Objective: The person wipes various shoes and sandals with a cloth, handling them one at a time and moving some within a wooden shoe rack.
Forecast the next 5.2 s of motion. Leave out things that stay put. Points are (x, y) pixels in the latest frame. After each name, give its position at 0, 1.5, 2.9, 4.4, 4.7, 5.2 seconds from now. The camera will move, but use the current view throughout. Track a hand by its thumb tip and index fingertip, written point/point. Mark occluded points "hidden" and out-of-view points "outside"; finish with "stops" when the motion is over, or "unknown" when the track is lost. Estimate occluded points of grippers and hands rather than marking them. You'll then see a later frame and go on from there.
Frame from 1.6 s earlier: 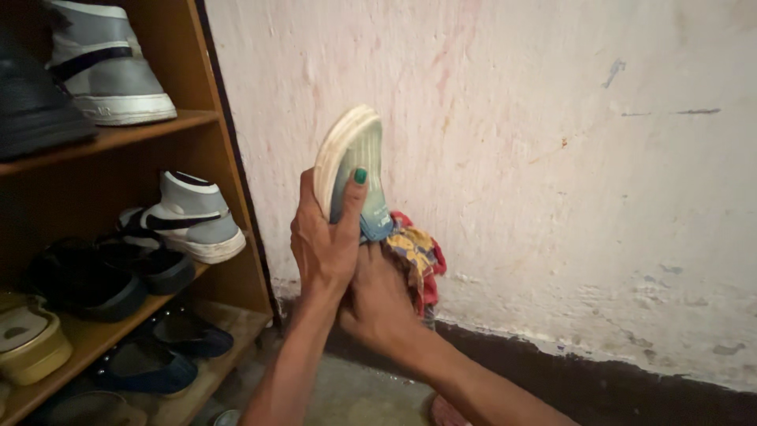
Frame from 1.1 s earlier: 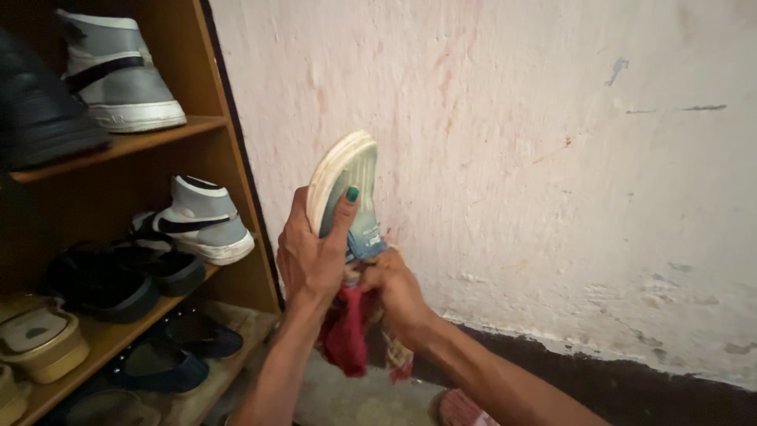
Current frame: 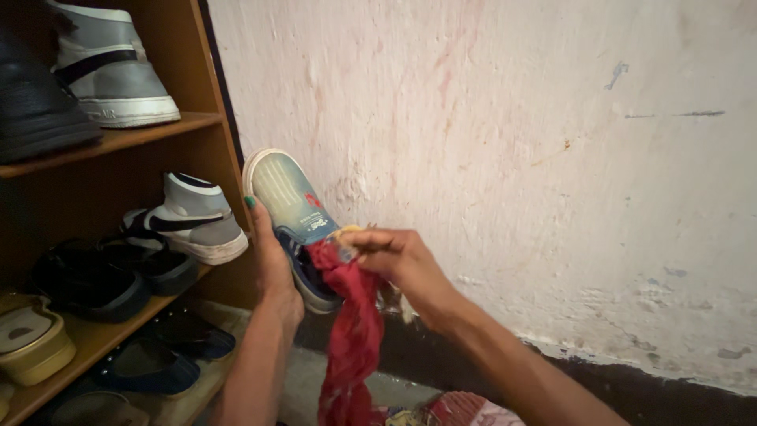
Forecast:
faded blue denim slip-on shoe: (298, 225) (312, 225) (331, 217) (318, 232) (311, 225) (325, 225)
red patterned cloth: (352, 325) (373, 378) (369, 352) (365, 357) (358, 352) (366, 358)
left hand: (249, 205)/(287, 198) (269, 197)/(312, 214) (291, 182)/(308, 203) (282, 202)/(295, 230) (278, 199)/(294, 222) (294, 191)/(299, 200)
right hand: (366, 263)/(342, 245) (332, 286)/(312, 257) (331, 260)/(332, 252) (333, 272)/(324, 263) (329, 272)/(318, 260) (330, 265)/(322, 252)

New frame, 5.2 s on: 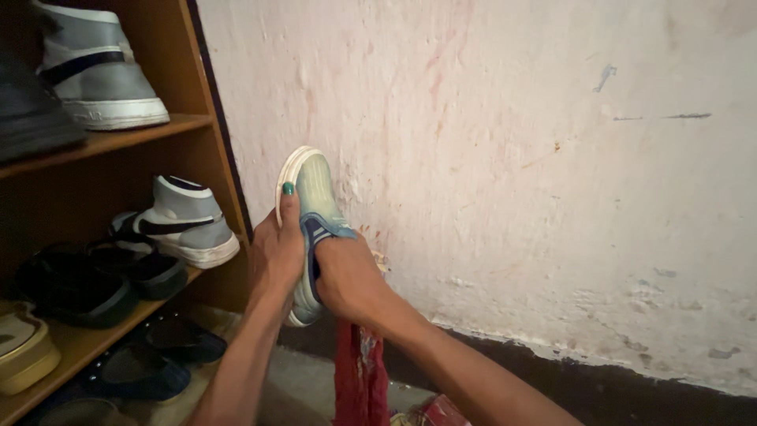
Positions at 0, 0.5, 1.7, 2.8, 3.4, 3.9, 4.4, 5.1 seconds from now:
faded blue denim slip-on shoe: (319, 227) (300, 222) (310, 238) (326, 238) (305, 233) (318, 214) (305, 220) (328, 225)
red patterned cloth: (360, 361) (351, 358) (356, 369) (358, 380) (348, 393) (367, 329) (378, 333) (368, 371)
left hand: (287, 193)/(293, 202) (265, 188)/(287, 215) (278, 204)/(290, 217) (298, 203)/(297, 207) (274, 198)/(284, 220) (279, 188)/(308, 212) (264, 195)/(290, 202) (295, 197)/(303, 195)
right hand: (324, 268)/(316, 255) (317, 265)/(294, 243) (311, 278)/(307, 268) (327, 281)/(326, 282) (330, 304)/(308, 287) (363, 273)/(347, 267) (367, 271)/(342, 248) (342, 296)/(335, 293)

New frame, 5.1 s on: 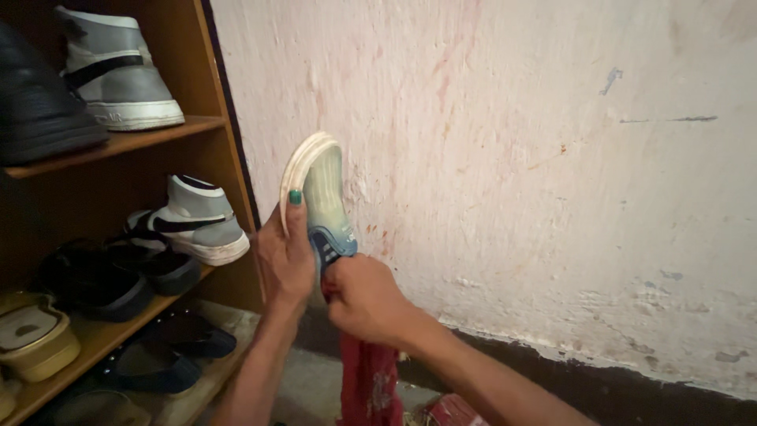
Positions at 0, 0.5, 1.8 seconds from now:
faded blue denim slip-on shoe: (328, 225) (291, 209) (306, 216)
red patterned cloth: (369, 369) (377, 316) (375, 329)
left hand: (295, 197)/(302, 195) (241, 192)/(270, 187) (264, 199)/(283, 193)
right hand: (342, 295)/(335, 293) (391, 239)/(382, 241) (380, 282)/(358, 264)

